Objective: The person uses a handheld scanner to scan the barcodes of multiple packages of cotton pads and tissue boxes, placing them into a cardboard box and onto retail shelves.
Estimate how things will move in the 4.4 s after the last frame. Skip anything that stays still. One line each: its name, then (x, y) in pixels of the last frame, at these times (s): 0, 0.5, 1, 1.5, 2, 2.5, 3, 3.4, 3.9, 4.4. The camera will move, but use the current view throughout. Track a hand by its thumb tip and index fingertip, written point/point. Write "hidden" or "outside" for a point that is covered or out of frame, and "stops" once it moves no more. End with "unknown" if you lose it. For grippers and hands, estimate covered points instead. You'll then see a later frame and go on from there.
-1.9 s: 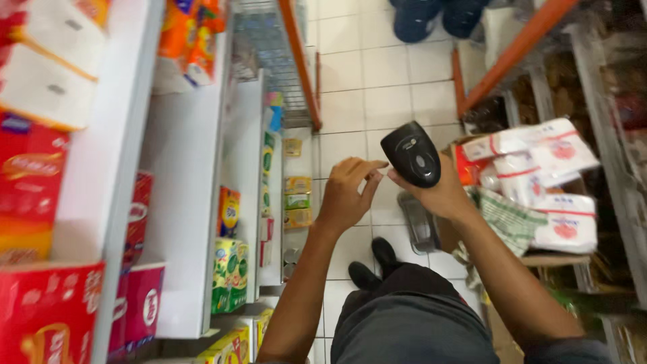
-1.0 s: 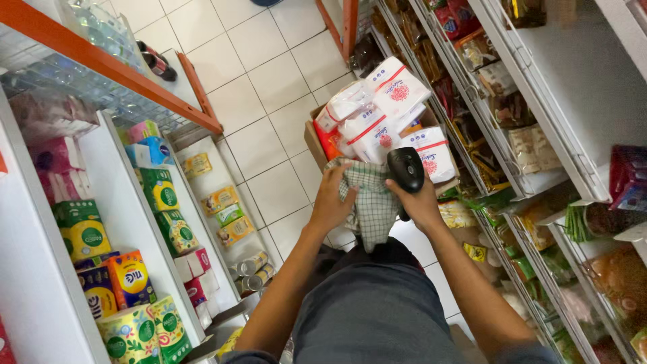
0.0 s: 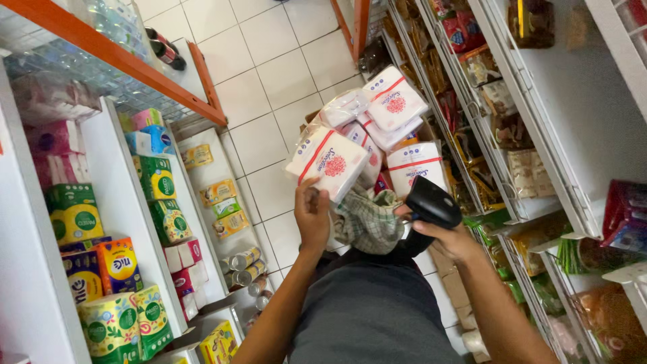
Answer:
black handheld barcode scanner: (433, 204) (491, 177) (354, 210) (413, 177) (383, 190) (392, 182) (369, 190) (302, 213) (228, 236) (79, 324)
green and white checked cloth: (368, 219) (397, 189) (346, 167) (371, 227) (366, 167) (369, 201) (386, 165) (362, 187) stops
white Selection cotton pad pack: (328, 162) (335, 171) (328, 178) (343, 186) (343, 188) (317, 189) (330, 211) (270, 211) (185, 257) outside
left hand: (325, 191)/(318, 179) (326, 204)/(315, 178) (353, 216)/(331, 176) (331, 202)/(330, 181) (338, 209)/(340, 188) (285, 212)/(319, 192) (308, 217)/(307, 193) (260, 219)/(249, 204) (197, 273)/(170, 263) (92, 358)/outside
right hand: (415, 226)/(409, 201) (494, 205)/(448, 180) (357, 227)/(350, 188) (387, 196)/(387, 175) (364, 202)/(376, 184) (375, 195)/(386, 181) (347, 204)/(354, 199) (294, 237)/(302, 223) (221, 251)/(218, 227) (74, 328)/(37, 321)

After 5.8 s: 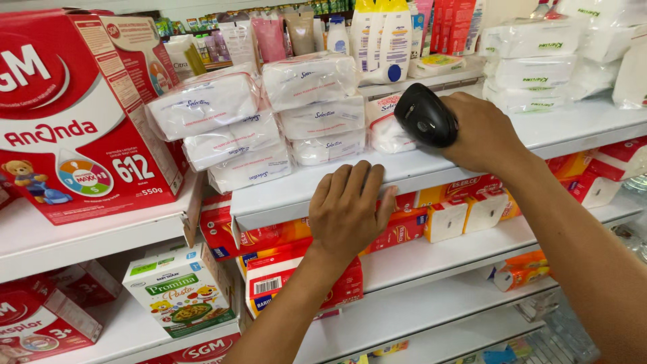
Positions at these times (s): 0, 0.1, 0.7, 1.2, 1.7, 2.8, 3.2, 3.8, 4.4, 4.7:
black handheld barcode scanner: (426, 116) (424, 117) (492, 212) outside outside hidden outside outside hidden outside
white Selection cotton pad pack: (389, 123) (388, 123) (407, 130) stops
left hand: (391, 185)/(375, 172) (392, 186)/(376, 171) (418, 222)/(418, 198) outside outside outside outside outside outside outside
right hand: (424, 143)/(437, 120) (421, 143)/(432, 118) (485, 223)/(505, 179) outside outside unknown

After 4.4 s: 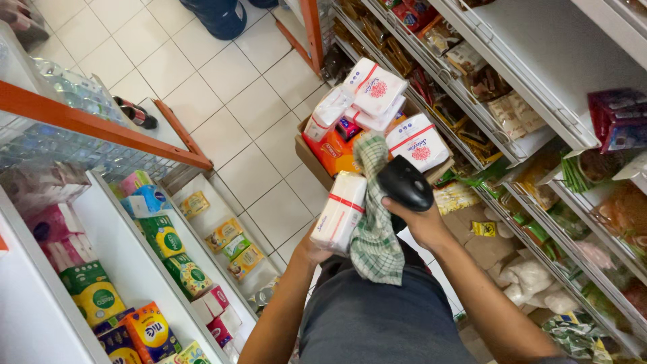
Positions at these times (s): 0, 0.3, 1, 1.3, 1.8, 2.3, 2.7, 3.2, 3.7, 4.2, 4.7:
black handheld barcode scanner: (405, 184) (388, 186) (387, 175) (369, 183) (302, 237) (163, 345) outside hidden hidden hidden outside
green and white checked cloth: (375, 222) (368, 220) (388, 137) (384, 149) stops
white Selection cotton pad pack: (340, 211) (319, 196) (349, 199) (324, 200) (270, 234) outside outside hidden hidden hidden hidden
left hand: (330, 214)/(348, 203) (306, 199)/(333, 189) (312, 192)/(330, 187) (318, 203)/(308, 190) (277, 246)/(258, 236) outside outside unknown
right hand: (385, 204)/(390, 182) (374, 204)/(379, 185) (367, 192)/(373, 182) (352, 197)/(358, 185) (296, 258)/(295, 233) (157, 339)/(135, 334) outside unknown

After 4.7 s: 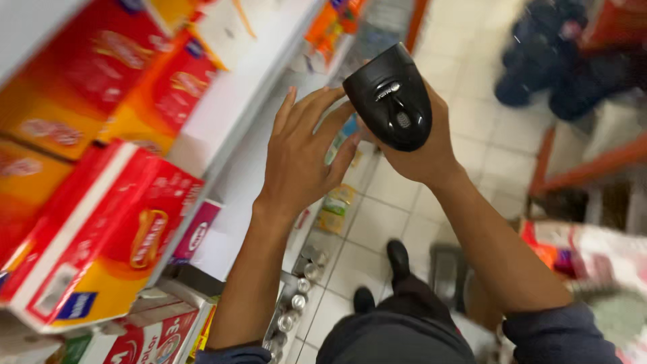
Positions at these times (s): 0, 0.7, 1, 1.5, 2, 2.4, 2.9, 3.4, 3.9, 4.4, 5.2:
black handheld barcode scanner: (389, 97) outside outside outside outside outside (627, 314) outside outside outside outside
green and white checked cloth: (612, 308) (612, 308) (612, 308) (588, 346) (595, 347) (593, 323) outside outside outside (610, 357) (596, 326)
white Selection cotton pad pack: (561, 236) (561, 236) (561, 236) (561, 236) (561, 236) (580, 240) (588, 268) (597, 308) (594, 299) (569, 308) (538, 272)
left hand: (357, 141)/(353, 104) (521, 357)/(534, 348) outside/(592, 363) (578, 354)/(583, 353) (587, 283)/(583, 244) (595, 255)/(588, 227) (618, 286)/(619, 268) (635, 328)/outside (622, 282)/(620, 276) (600, 288)/(611, 310) (552, 277)/(562, 284)
right hand: (362, 123)/(376, 89) outside outside outside (619, 356)/(625, 346) (621, 335)/(633, 328) (612, 330)/outside outside outside outside (624, 350)/(627, 351)

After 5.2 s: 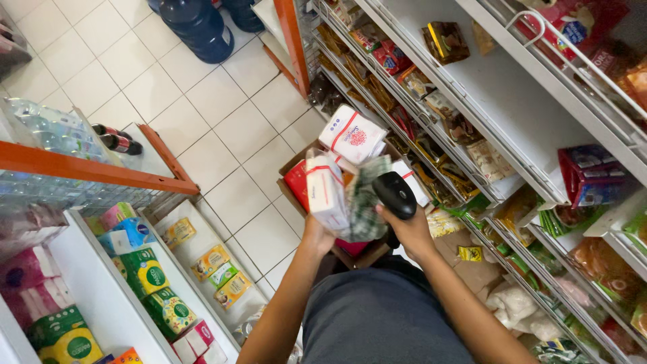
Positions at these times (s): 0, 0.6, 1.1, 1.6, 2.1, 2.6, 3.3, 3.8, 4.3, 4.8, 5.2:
black handheld barcode scanner: (394, 195) (422, 192) (425, 215) (437, 221) (363, 292) outside hidden hidden hidden hidden (35, 328)
green and white checked cloth: (366, 200) (371, 173) (356, 195) stops
white Selection cotton pad pack: (327, 190) (371, 217) (378, 206) (382, 218) (298, 296) outside hidden hidden hidden hidden hidden
left hand: (323, 200)/(334, 192) (343, 197)/(359, 197) (378, 209)/(364, 196) (389, 234)/(365, 217) (299, 324)/(298, 318) outside unknown
right hand: (379, 210)/(384, 203) (397, 207)/(403, 194) (413, 232)/(413, 225) (426, 241)/(427, 236) (341, 299)/(341, 271) outside unknown

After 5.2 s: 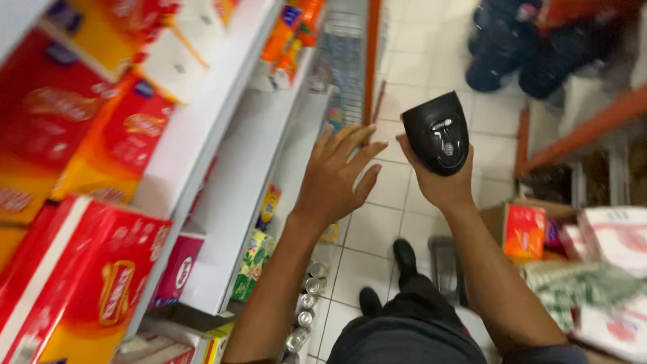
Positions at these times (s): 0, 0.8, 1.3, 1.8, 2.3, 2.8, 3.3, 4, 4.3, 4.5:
black handheld barcode scanner: (437, 133) (562, 296) (597, 339) outside outside (620, 341) (643, 343) (619, 319) (575, 299) (573, 289)
green and white checked cloth: (576, 288) (602, 283) (578, 307) outside outside outside (633, 297) outside stops
white Selection cotton pad pack: (612, 332) (612, 332) (612, 332) (607, 315) (602, 318) (616, 300) (544, 289) (512, 262) (509, 257) (495, 255)
left hand: (377, 165)/(383, 140) (518, 304)/(536, 290) (548, 294)/(545, 296) (585, 312)/(576, 304) (577, 314)/(565, 310) (595, 314)/(605, 284) (532, 260)/(547, 261) (495, 239)/(495, 240) (485, 248)/(478, 237) (477, 246)/(479, 229)
right hand: (400, 141)/(406, 127) (542, 293)/(550, 289) (572, 330)/(586, 327) outside outside (606, 347)/(645, 343) (600, 332)/(616, 320) (592, 307)/(615, 304) (543, 290)/(550, 277) (539, 281)/(536, 269)

